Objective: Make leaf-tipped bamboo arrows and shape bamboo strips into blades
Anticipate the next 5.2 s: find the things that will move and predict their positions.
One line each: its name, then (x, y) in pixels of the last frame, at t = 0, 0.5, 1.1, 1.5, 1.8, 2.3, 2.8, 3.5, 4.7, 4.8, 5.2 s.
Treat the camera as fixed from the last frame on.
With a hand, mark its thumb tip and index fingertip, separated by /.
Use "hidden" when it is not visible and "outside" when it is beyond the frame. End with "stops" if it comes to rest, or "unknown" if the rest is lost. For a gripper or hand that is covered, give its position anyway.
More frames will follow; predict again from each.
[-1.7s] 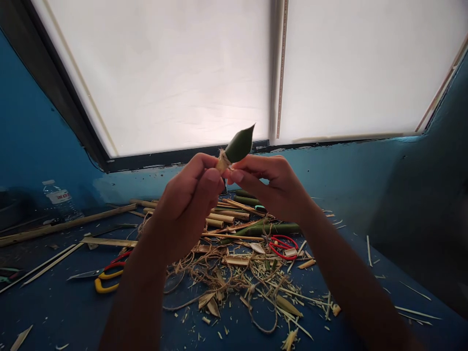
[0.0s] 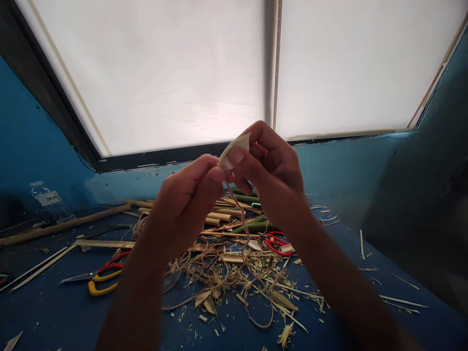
leaf-tipped bamboo arrow: (228, 159) (210, 146) (202, 147) (204, 144) (206, 144) (212, 144) (210, 146) (214, 148) (205, 140) (206, 141) (212, 144)
piece of jute twine: (235, 199) (212, 160) stops
left hand: (228, 169)/(224, 192) (211, 150)/(210, 174) (200, 149)/(201, 170) (213, 159)/(211, 168) (210, 154)/(216, 165) (211, 157)/(214, 165) (212, 154)/(210, 169) (209, 155)/(208, 162) (207, 150)/(199, 155) (210, 152)/(201, 157) (213, 154)/(209, 165)
right hand: (234, 143)/(247, 162) (210, 162)/(221, 158) (216, 169)/(224, 175) (217, 162)/(226, 174) (220, 164)/(225, 176) (219, 164)/(225, 175) (217, 168)/(224, 178) (219, 167)/(227, 177) stops

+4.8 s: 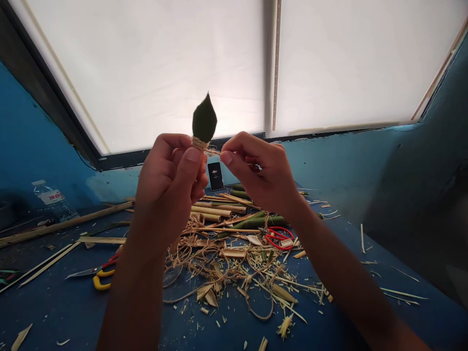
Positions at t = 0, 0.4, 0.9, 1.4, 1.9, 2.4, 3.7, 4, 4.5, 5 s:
leaf-tipped bamboo arrow: (202, 136) (208, 139) (200, 134) (200, 134) (200, 128) (200, 133) (211, 128) (213, 132) (217, 135) (217, 135)
piece of jute twine: (211, 150) (210, 152) (210, 149) (211, 150) (212, 147) (211, 150) (217, 148) (219, 149) stops
left hand: (205, 146)/(197, 152) (208, 148)/(206, 160) (205, 144)/(221, 155) (203, 142)/(208, 150) (211, 149)/(202, 152) (203, 142)/(206, 153) (211, 151)/(207, 156) (210, 151)/(210, 157) (209, 152)/(219, 159) (208, 156)/(211, 168)
right hand: (220, 159)/(228, 169) (219, 161)/(225, 171) (223, 158)/(230, 168) (224, 155)/(228, 168) (225, 154)/(231, 165) (226, 156)/(230, 167) (225, 156)/(232, 164) (227, 154)/(232, 164) (226, 156)/(231, 164) (231, 155)/(237, 164)

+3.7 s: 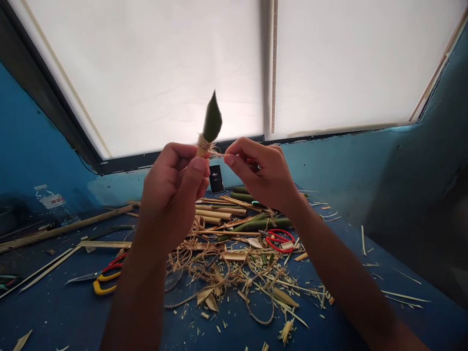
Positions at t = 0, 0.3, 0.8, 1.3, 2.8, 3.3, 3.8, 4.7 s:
leaf-tipped bamboo arrow: (208, 135) (211, 138) (215, 140) (215, 141) (229, 157) (232, 154) stops
piece of jute twine: (215, 153) (217, 154) (218, 155) (219, 156) (226, 168) stops
left hand: (209, 156)/(205, 161) (208, 156)/(208, 162) (207, 157)/(217, 164) (206, 161)/(209, 173) (221, 177)/(224, 191) (214, 181)/(217, 190) (218, 181)/(209, 187) (221, 179)/(219, 179)
right hand: (223, 160)/(230, 168) (225, 159)/(230, 168) (224, 161)/(229, 168) (228, 160)/(234, 168) (233, 169)/(237, 180) (228, 174)/(230, 181) (234, 174)/(235, 180) (233, 170)/(232, 175)

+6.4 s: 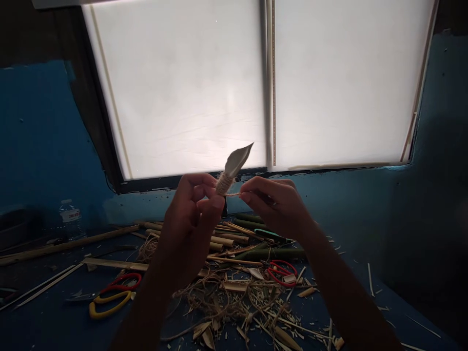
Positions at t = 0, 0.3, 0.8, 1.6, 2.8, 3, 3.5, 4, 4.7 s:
leaf-tipped bamboo arrow: (230, 171) (233, 170) (232, 174) (236, 172) (227, 171) (217, 166) (221, 164) (226, 170) (235, 173)
left hand: (222, 193)/(217, 190) (220, 190)/(224, 196) (222, 192)/(216, 194) (227, 196)/(222, 194) (217, 187)/(217, 190) (217, 188)/(209, 191) (219, 186)/(212, 186) (214, 186)/(219, 191) (234, 200)/(225, 204)

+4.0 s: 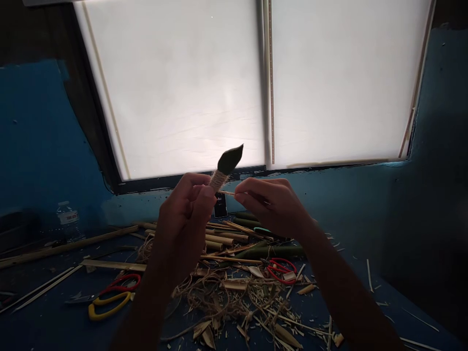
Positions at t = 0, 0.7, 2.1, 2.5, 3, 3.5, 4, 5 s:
leaf-tipped bamboo arrow: (224, 169) (232, 171) (236, 170) (237, 171) (234, 170) (235, 174) (229, 171) (231, 167)
piece of jute twine: (225, 191) (229, 193) (230, 191) (230, 192) (228, 190) (230, 192) (233, 198) (236, 186)
left hand: (211, 185)/(217, 191) (232, 199)/(223, 203) (226, 191)/(228, 191) (228, 194)/(226, 193) (228, 194)/(228, 193) (228, 195)/(221, 198) (227, 195)/(220, 193) (229, 197)/(221, 187)
right hand: (237, 196)/(238, 202) (236, 197)/(237, 201) (237, 197)/(238, 203) (235, 201)/(235, 204) (233, 200)/(231, 199) (239, 196)/(238, 200) (244, 208)/(245, 214) (239, 191)/(233, 187)

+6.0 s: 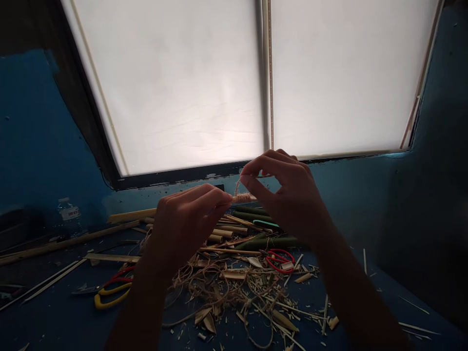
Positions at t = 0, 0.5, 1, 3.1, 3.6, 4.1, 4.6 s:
leaf-tipped bamboo arrow: (245, 198) (247, 203) (253, 213) (247, 243) (243, 234) (241, 204) (240, 176)
piece of jute twine: (238, 186) (238, 193) (238, 206) (228, 231) (227, 231) (228, 208) (228, 187)
left hand: (231, 208)/(232, 205) (231, 215)/(236, 207) (230, 225)/(243, 214) (218, 241)/(218, 226) (223, 232)/(215, 222) (217, 213)/(214, 217) (213, 201)/(213, 194)
right hand: (247, 177)/(243, 183) (243, 183)/(235, 187) (250, 177)/(235, 200) (231, 227)/(222, 220) (230, 236)/(221, 240) (227, 217)/(222, 225) (228, 202)/(223, 197)

